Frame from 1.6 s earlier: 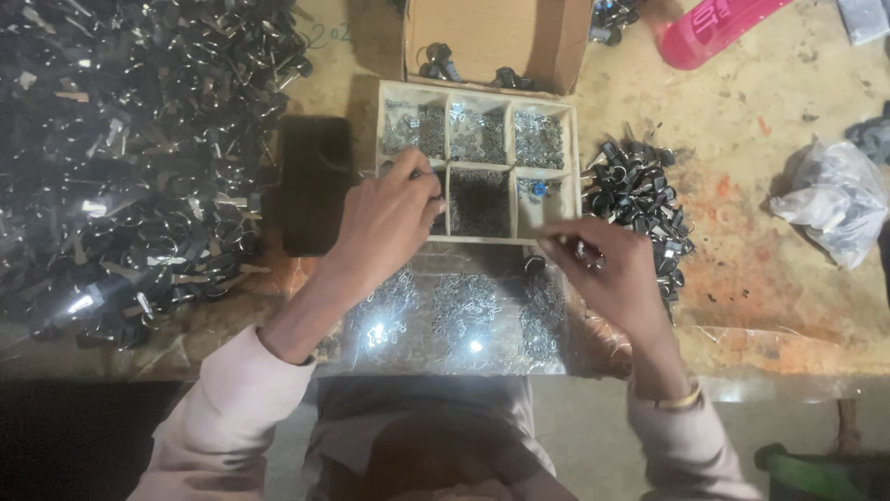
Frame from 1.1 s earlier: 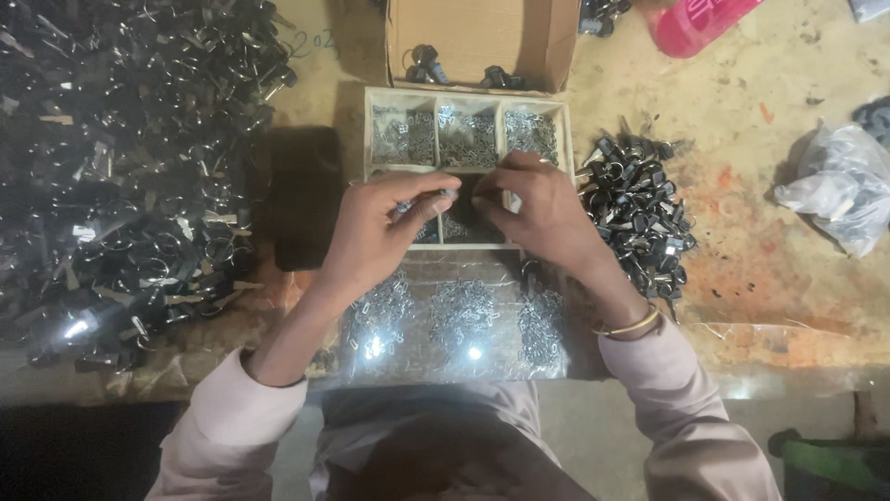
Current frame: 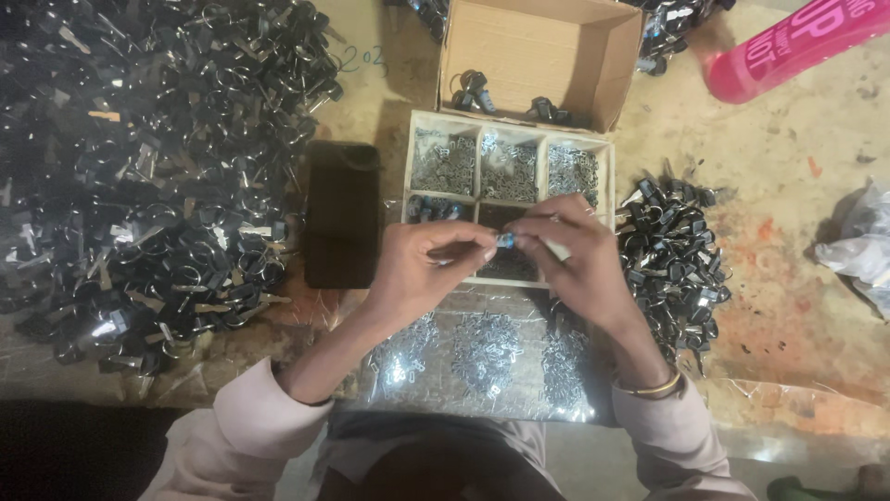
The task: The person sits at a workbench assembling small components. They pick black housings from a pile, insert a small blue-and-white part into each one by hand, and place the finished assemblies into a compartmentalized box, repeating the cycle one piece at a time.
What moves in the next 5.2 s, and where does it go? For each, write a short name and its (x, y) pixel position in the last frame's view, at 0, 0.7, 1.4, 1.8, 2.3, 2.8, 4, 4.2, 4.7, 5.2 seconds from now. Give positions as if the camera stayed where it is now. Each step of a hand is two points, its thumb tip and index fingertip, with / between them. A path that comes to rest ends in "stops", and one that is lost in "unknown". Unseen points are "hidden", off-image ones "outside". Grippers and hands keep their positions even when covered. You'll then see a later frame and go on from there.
right hand: (520, 243)/(514, 227) (529, 244)/(520, 225) (512, 246)/(505, 232) (516, 243)/(509, 229) (537, 236)/(536, 226) (516, 246)/(510, 236) (509, 254)/(502, 248) (507, 253)/(499, 247) (524, 242)/(523, 232) (508, 242)/(504, 232)

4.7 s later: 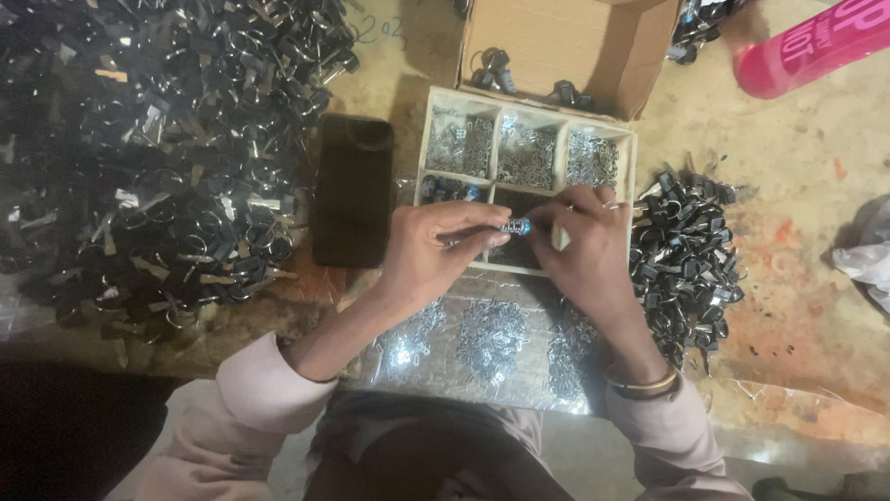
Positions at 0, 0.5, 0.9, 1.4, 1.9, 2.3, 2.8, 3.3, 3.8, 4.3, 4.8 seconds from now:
blue-tipped metal lock cylinder: (513, 227) (505, 230) (511, 225) (512, 227) (509, 230) (502, 233) (510, 231) (506, 231) (509, 225) (512, 223) (438, 329)
left hand: (500, 236)/(504, 217) (498, 238)/(502, 219) (496, 236)/(499, 219) (497, 236)/(500, 220) (497, 239)/(503, 222) (500, 240)/(502, 222) (497, 240)/(503, 223) (498, 239)/(501, 222) (495, 234)/(499, 217) (496, 229)/(500, 214) (421, 347)/(417, 326)
right hand: (535, 231)/(534, 221) (519, 230)/(516, 220) (538, 216)/(533, 199) (538, 211)/(546, 206) (524, 222)/(520, 219) (517, 228)/(522, 219) (528, 228)/(522, 218) (523, 233)/(516, 216) (588, 314)/(570, 292) (549, 299)/(567, 282) (538, 344)/(556, 344)

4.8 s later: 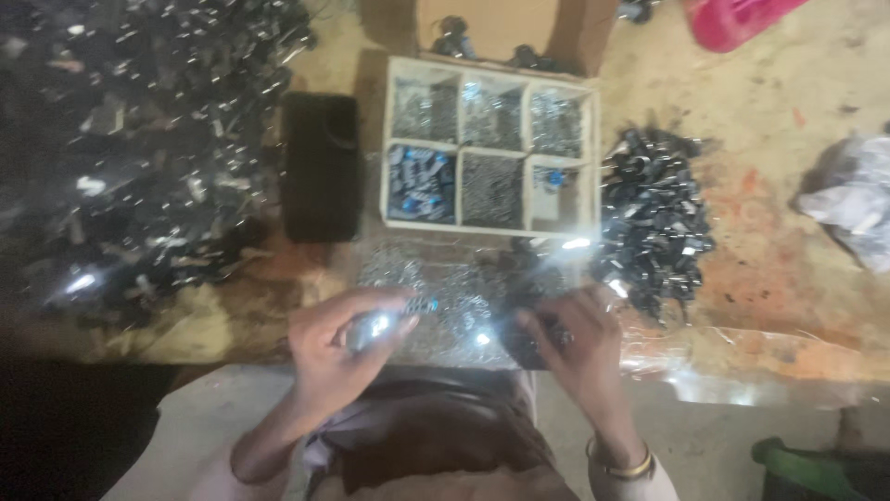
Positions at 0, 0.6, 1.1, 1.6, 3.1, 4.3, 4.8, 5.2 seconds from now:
blue-tipped metal lock cylinder: (421, 303) (382, 363) (435, 364) (456, 357) (437, 360) (452, 365) (445, 367) (442, 362)
left hand: (406, 323)/(400, 302) (378, 377)/(368, 356) (428, 378)/(424, 354) (443, 380)/(445, 357) (427, 376)/(425, 352) (442, 380)/(444, 367) (435, 382)/(430, 365) (435, 381)/(429, 361)
right hand: (524, 315)/(540, 313) (426, 372)/(443, 327) (474, 376)/(473, 365) (470, 374)/(483, 343) (470, 374)/(469, 358) (471, 378)/(487, 363) (511, 367)/(531, 337) (491, 383)/(511, 341)

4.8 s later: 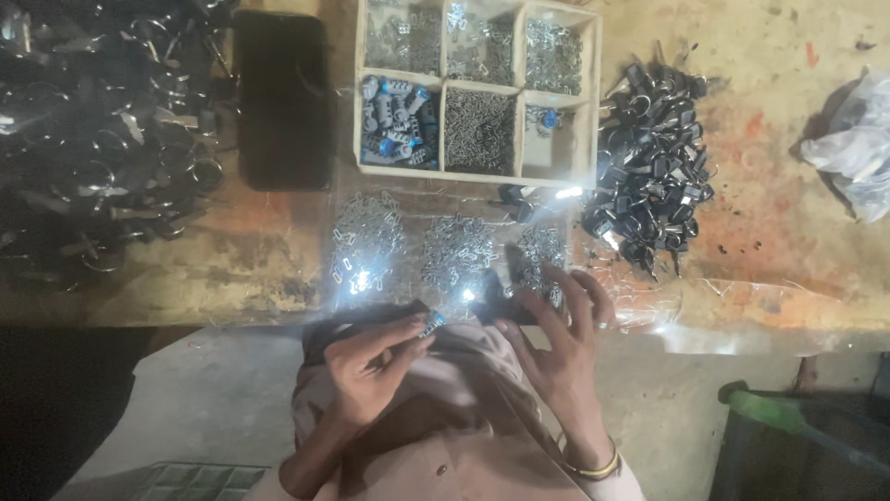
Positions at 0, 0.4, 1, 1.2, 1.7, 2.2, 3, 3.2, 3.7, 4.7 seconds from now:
blue-tipped metal lock cylinder: (430, 324) (427, 320) (441, 318) (441, 315) (437, 324) (435, 314) (402, 313) (432, 316) (443, 316) (430, 312)
left hand: (420, 339)/(415, 323) (420, 338)/(414, 319) (430, 333)/(426, 313) (429, 334)/(428, 313) (428, 341)/(424, 321) (430, 329)/(425, 307) (399, 334)/(393, 312) (423, 332)/(423, 310) (430, 332)/(435, 313) (425, 330)/(419, 308)
right hand: (498, 323)/(518, 294) (477, 340)/(498, 298) (467, 334)/(467, 318) (459, 332)/(468, 307) (496, 332)/(504, 315) (464, 325)/(457, 309) (460, 338)/(439, 318) (477, 324)/(476, 312) (457, 333)/(465, 306) (477, 318)/(474, 310)

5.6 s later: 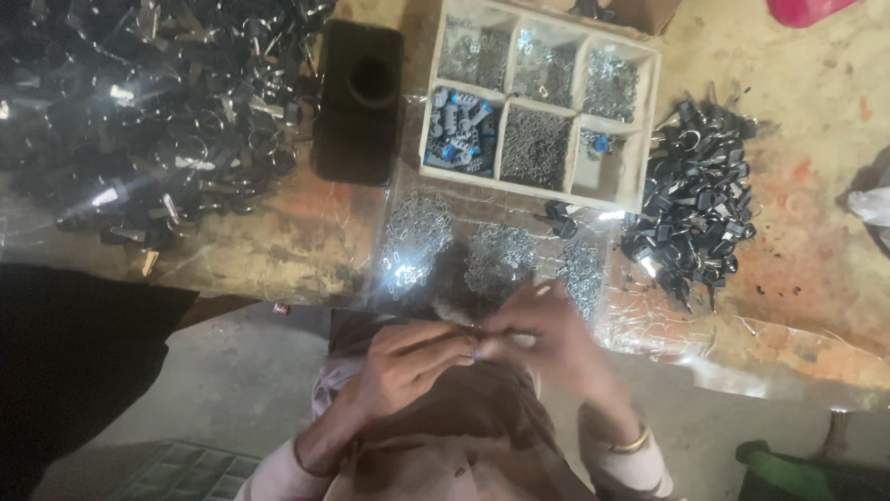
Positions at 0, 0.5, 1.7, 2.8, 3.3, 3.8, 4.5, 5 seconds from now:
blue-tipped metal lock cylinder: (471, 351) (465, 330) hidden outside stops
black-headed keys on a ring: (562, 218) (641, 272) hidden outside stops
blue-tipped metal lock cylinder: hidden hidden hidden hidden (511, 151) (492, 142) (493, 163) (497, 139)
black-headed keys on a ring: hidden hidden hidden (675, 239) (618, 236) (558, 233) stops
left hand: (467, 361)/(468, 345) (455, 331)/(460, 318) (476, 411)/(479, 369) (463, 159)/(447, 162) (518, 153)/(533, 136) (501, 145)/(512, 126) (503, 157)/(507, 142) (495, 152)/(499, 128)
right hand: (485, 351)/(488, 334) (627, 288)/(630, 270) (723, 252)/(740, 234) (656, 232)/(672, 228) (572, 240)/(579, 221) (549, 176)/(553, 160) (550, 181)/(563, 155) (600, 50)/(589, 19)

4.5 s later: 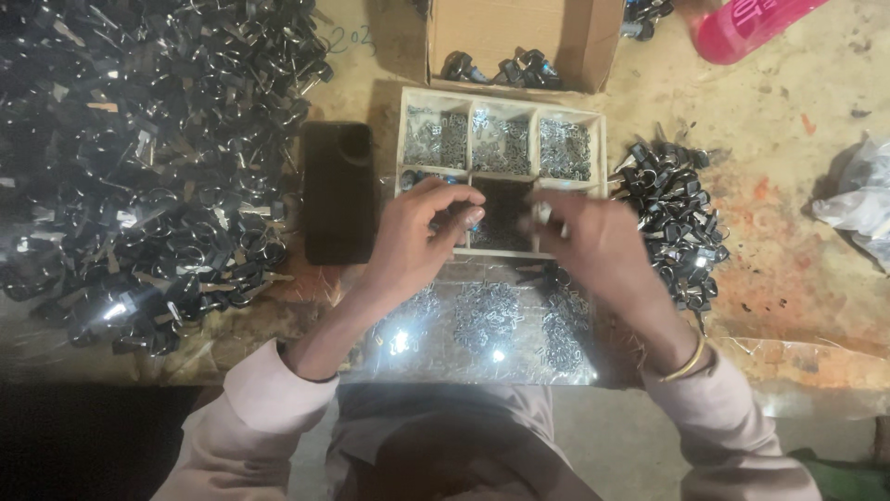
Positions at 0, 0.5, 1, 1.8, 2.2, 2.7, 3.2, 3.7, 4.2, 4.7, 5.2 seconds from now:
blue-tipped metal lock cylinder: (470, 220) (470, 199) (479, 205) (485, 226) (492, 216) (490, 218) (486, 221) (492, 216) (487, 219) stops
left hand: (478, 214)/(480, 200) (469, 211)/(470, 190) (473, 222)/(476, 197) (481, 239)/(480, 218) stops
right hand: (527, 227)/(535, 202) (552, 107)/(536, 83) (509, 219)/(513, 211) (502, 223)/(492, 214) (513, 222)/(513, 207) (522, 200)/(526, 186) (506, 223)/(496, 214) (516, 220)/(508, 203) (508, 217)/(504, 208) (502, 226)/(498, 211) (505, 234)/(497, 223)

